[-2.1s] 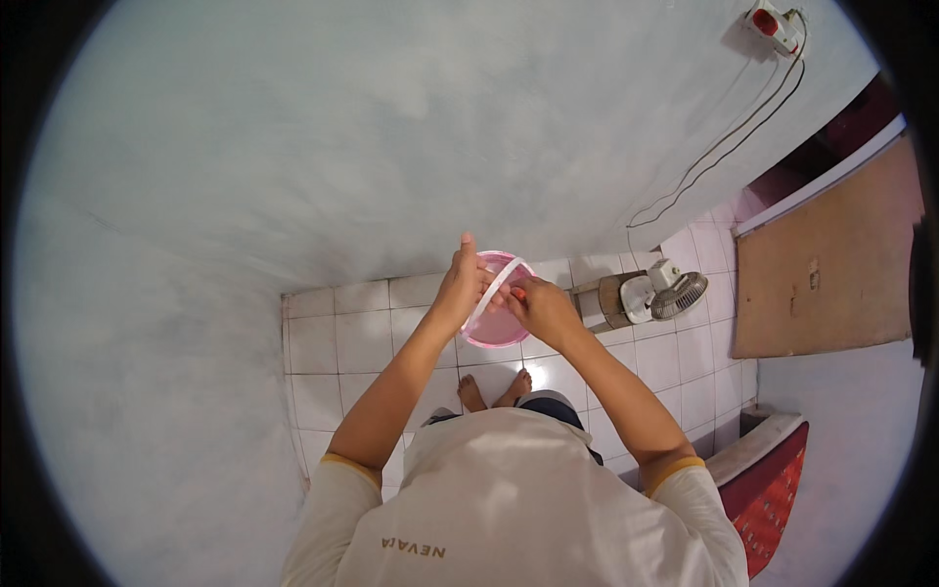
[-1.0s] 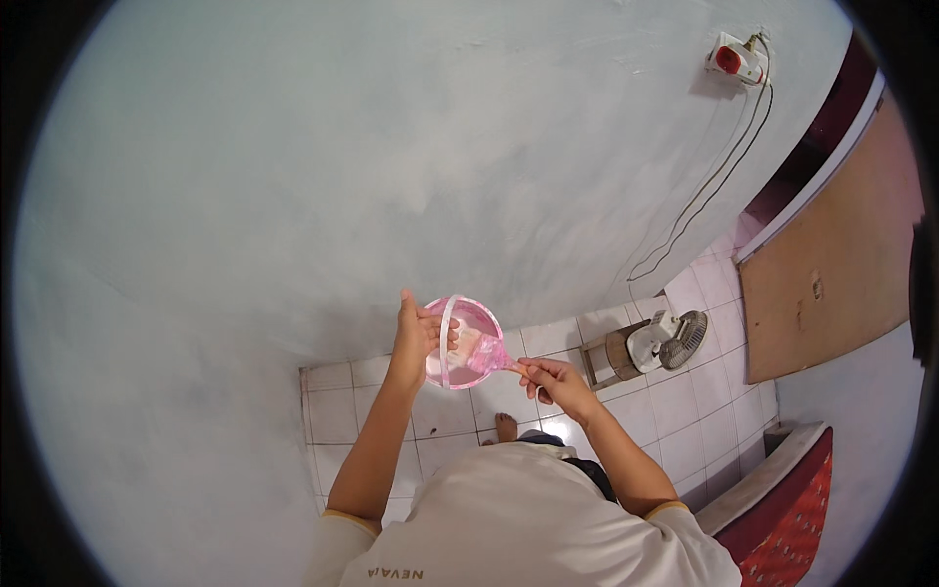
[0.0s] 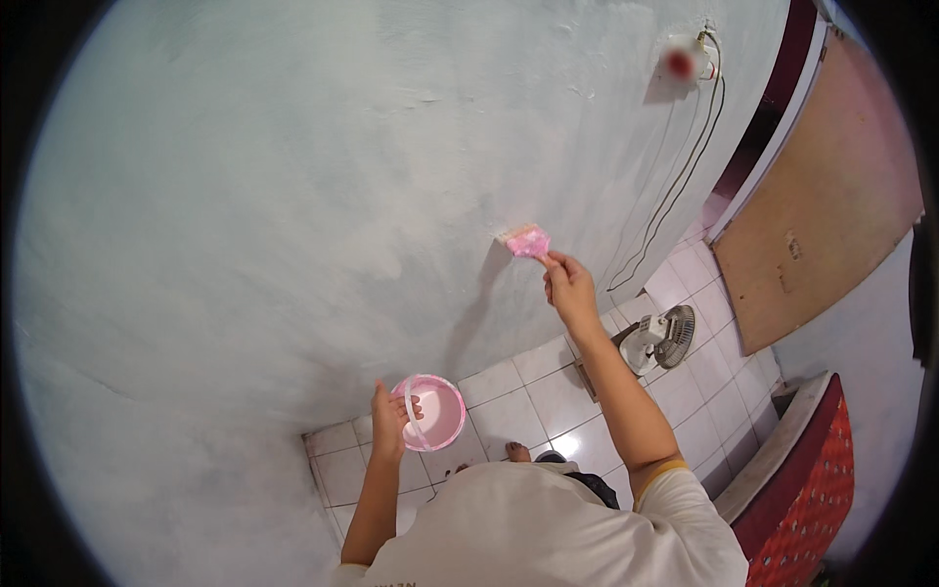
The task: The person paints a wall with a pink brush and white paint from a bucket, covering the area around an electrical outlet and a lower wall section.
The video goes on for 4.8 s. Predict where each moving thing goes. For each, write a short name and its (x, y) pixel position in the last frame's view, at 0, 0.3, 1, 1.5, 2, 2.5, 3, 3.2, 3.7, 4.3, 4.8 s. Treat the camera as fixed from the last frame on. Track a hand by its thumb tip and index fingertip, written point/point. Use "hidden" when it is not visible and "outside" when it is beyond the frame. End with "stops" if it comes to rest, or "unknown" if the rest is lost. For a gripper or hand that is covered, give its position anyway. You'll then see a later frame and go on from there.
pink paint bucket: (428, 412) (408, 426) (410, 423) (412, 430) (430, 426) (495, 427) (528, 451) (518, 469) (485, 459) (468, 440) (469, 450)
pink paintbrush: (530, 244) (538, 155) (528, 303) (546, 151) (517, 310) (450, 399) (490, 441) (483, 459) (449, 459) (429, 441) (425, 438)
left hand: (376, 382)/(405, 394) (364, 398)/(390, 405) (360, 399)/(381, 409) (374, 404)/(388, 410) (395, 408)/(401, 413) (459, 415)/(471, 415) (504, 453)/(511, 450) (499, 469)/(504, 464) (455, 464)/(461, 472) (432, 441)/(439, 442) (429, 438)/(436, 439)
right hand: (552, 261)/(547, 257) (581, 191)/(572, 178) (543, 317)/(541, 316) (590, 199)/(579, 186) (534, 331)/(528, 330) (483, 417)/(483, 394) (559, 459)/(556, 446) (620, 448)/(618, 448) (669, 363)/(667, 369) (659, 331)/(650, 332) (670, 343)/(661, 342)

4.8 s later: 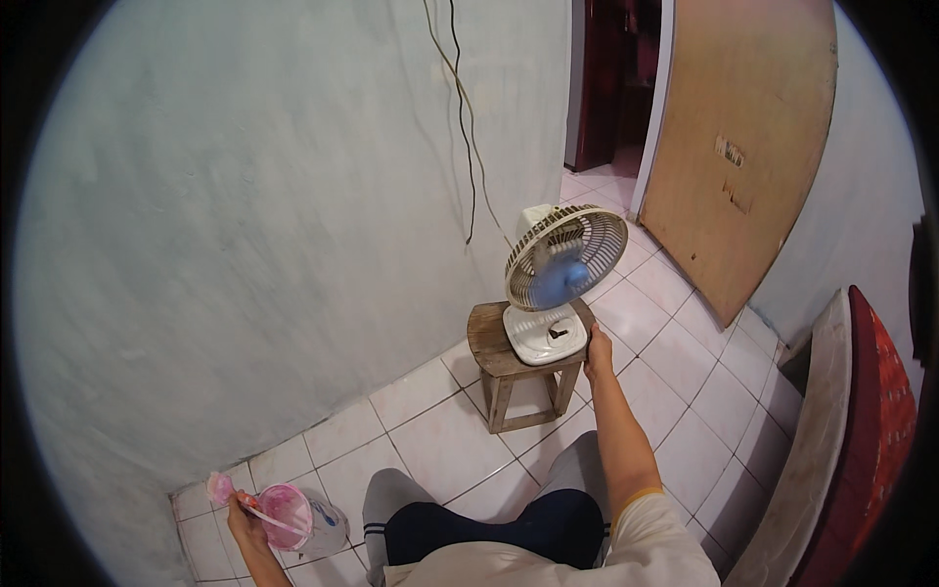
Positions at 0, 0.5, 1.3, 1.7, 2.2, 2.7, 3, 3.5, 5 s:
pink paint bucket: (296, 519) (288, 501) (302, 509) (300, 506) (309, 500) (298, 496) (282, 482) (323, 453) (391, 473)
pink paintbrush: (225, 490) (232, 480) (248, 488) (251, 487) (258, 482) (247, 468) (230, 438) (294, 419) (412, 449)
wooden stool: (524, 364) (538, 358) (542, 346) (544, 348) (550, 348) (546, 346) (537, 348) stops
white table fan with blue blades: (559, 271) (569, 272) (575, 263) (578, 261) (584, 259) (585, 256) (572, 257) stops
left hand: (230, 491)/(240, 494) (238, 481)/(246, 487) (251, 492)/(259, 495) (253, 489)/(264, 492) (259, 483)/(268, 488) (255, 471)/(264, 475) (244, 445)/(255, 449) (315, 433)/(327, 436) (365, 471)/(355, 464)
right hand: (595, 322)/(582, 326) (606, 336)/(593, 343) (607, 349)/(596, 353) (612, 338)/(599, 344) (620, 334)/(607, 336) (617, 333)/(606, 336) (541, 362)/(537, 359) (334, 435)/(340, 434) (437, 458)/(440, 454)

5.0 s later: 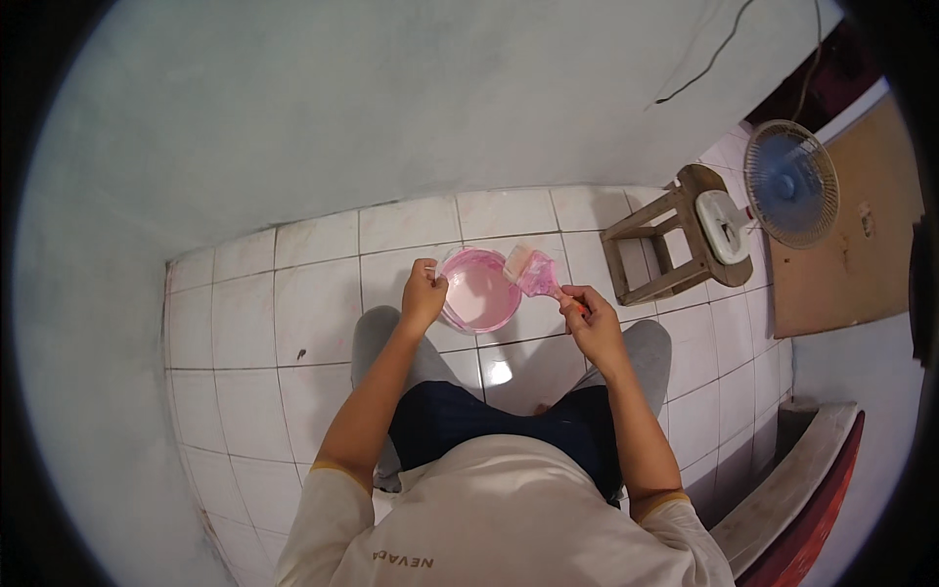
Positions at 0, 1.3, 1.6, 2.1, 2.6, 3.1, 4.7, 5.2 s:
pink paintbrush: (538, 274) (494, 282) (496, 290) (503, 302) (515, 283) (541, 131) (562, 50) hidden
left hand: (445, 277)/(435, 263) (388, 349)/(367, 354) (362, 333)/(359, 351) (394, 333)/(379, 352) (376, 365)/(361, 383) (380, 339)/(351, 335) (386, 323)/(358, 316) (381, 325)/(353, 316)
right hand: (567, 298)/(565, 294) (510, 292)/(513, 285) (516, 291)/(524, 295) (521, 310)/(526, 312) (533, 314)/(538, 301) (560, 177)/(568, 155) (580, 65)/(583, 65) outside

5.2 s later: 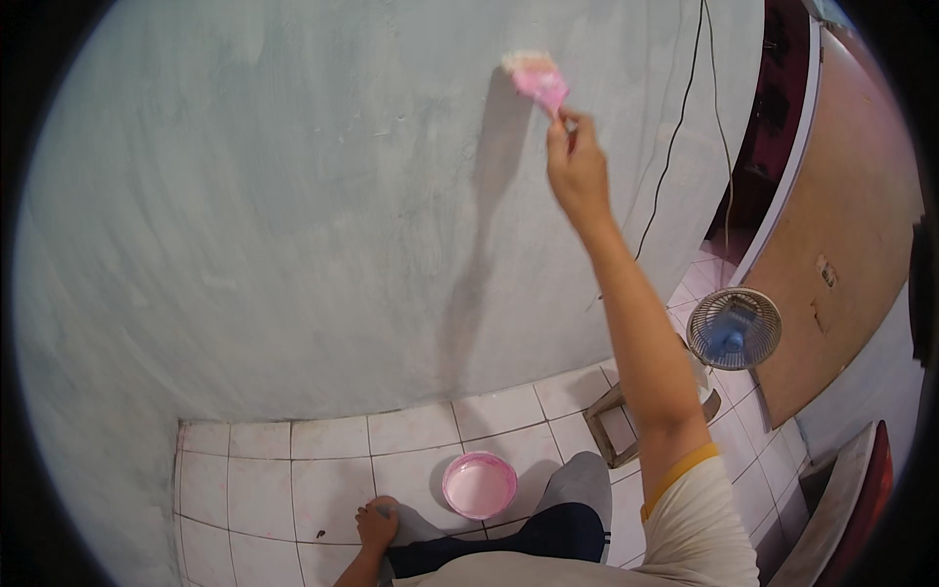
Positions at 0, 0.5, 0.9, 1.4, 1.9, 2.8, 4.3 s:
pink paintbrush: (543, 85) (532, 214) (556, 139) (541, 207) (556, 15) (573, 47) (511, 324)
right hand: (559, 129)/(564, 117) (551, 252)/(556, 241) (570, 180)/(575, 169) (561, 202)/(572, 206) (579, 40)/(588, 35) (592, 83)/(597, 81) (527, 308)/(522, 317)

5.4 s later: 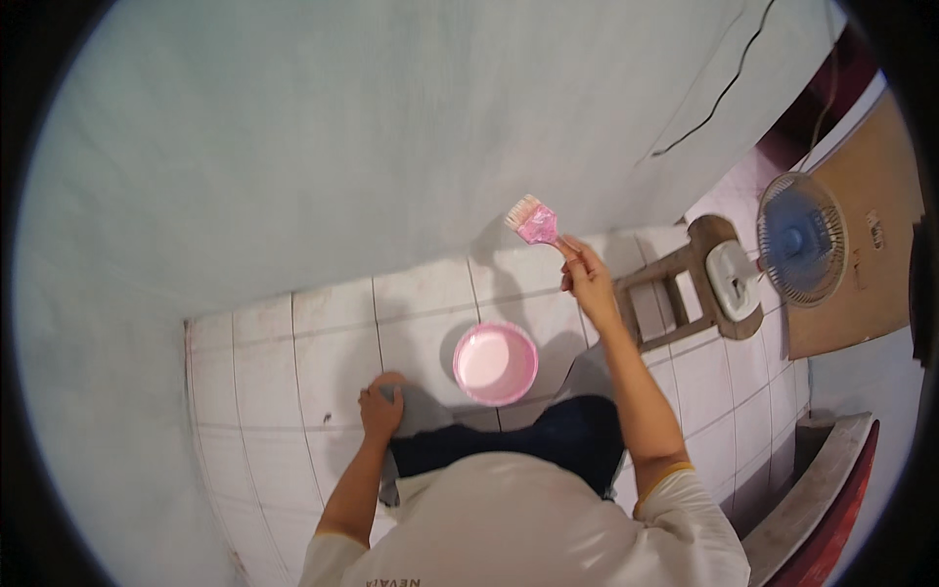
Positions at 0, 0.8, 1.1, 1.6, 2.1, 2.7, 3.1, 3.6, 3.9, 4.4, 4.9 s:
pink paintbrush: (537, 226) (489, 353) (506, 356) (513, 366) (519, 357) (505, 187) (505, 26) (507, 139) (498, 212) (513, 18) outside
right hand: (568, 257)/(565, 239) (495, 358)/(494, 353) (525, 351)/(531, 346) (544, 369)/(546, 372) (553, 368)/(548, 376) (522, 207)/(517, 217) (541, 50)/(544, 69) (518, 178)/(510, 188) (507, 240)/(505, 247) (539, 38)/(540, 52) outside/(515, 17)

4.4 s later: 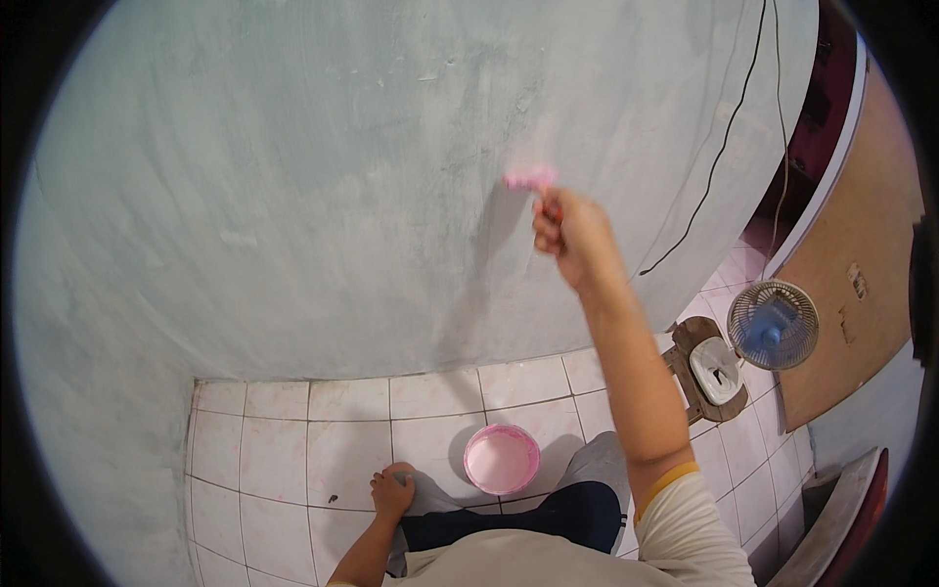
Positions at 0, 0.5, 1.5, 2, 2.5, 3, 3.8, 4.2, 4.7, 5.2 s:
pink paintbrush: (533, 179) (523, 108) (524, 206) (523, 301) (564, 152) (545, 227) (508, 287) (505, 325) (537, 156) (515, 351)
right hand: (550, 195)/(551, 208) (546, 156)/(532, 172) (537, 250)/(522, 258) (533, 316)/(532, 325) (578, 207)/(558, 213) (563, 276)/(545, 284) (516, 324)/(507, 335) (510, 336)/(505, 340) (552, 214)/(537, 225) (536, 376)/(532, 380)

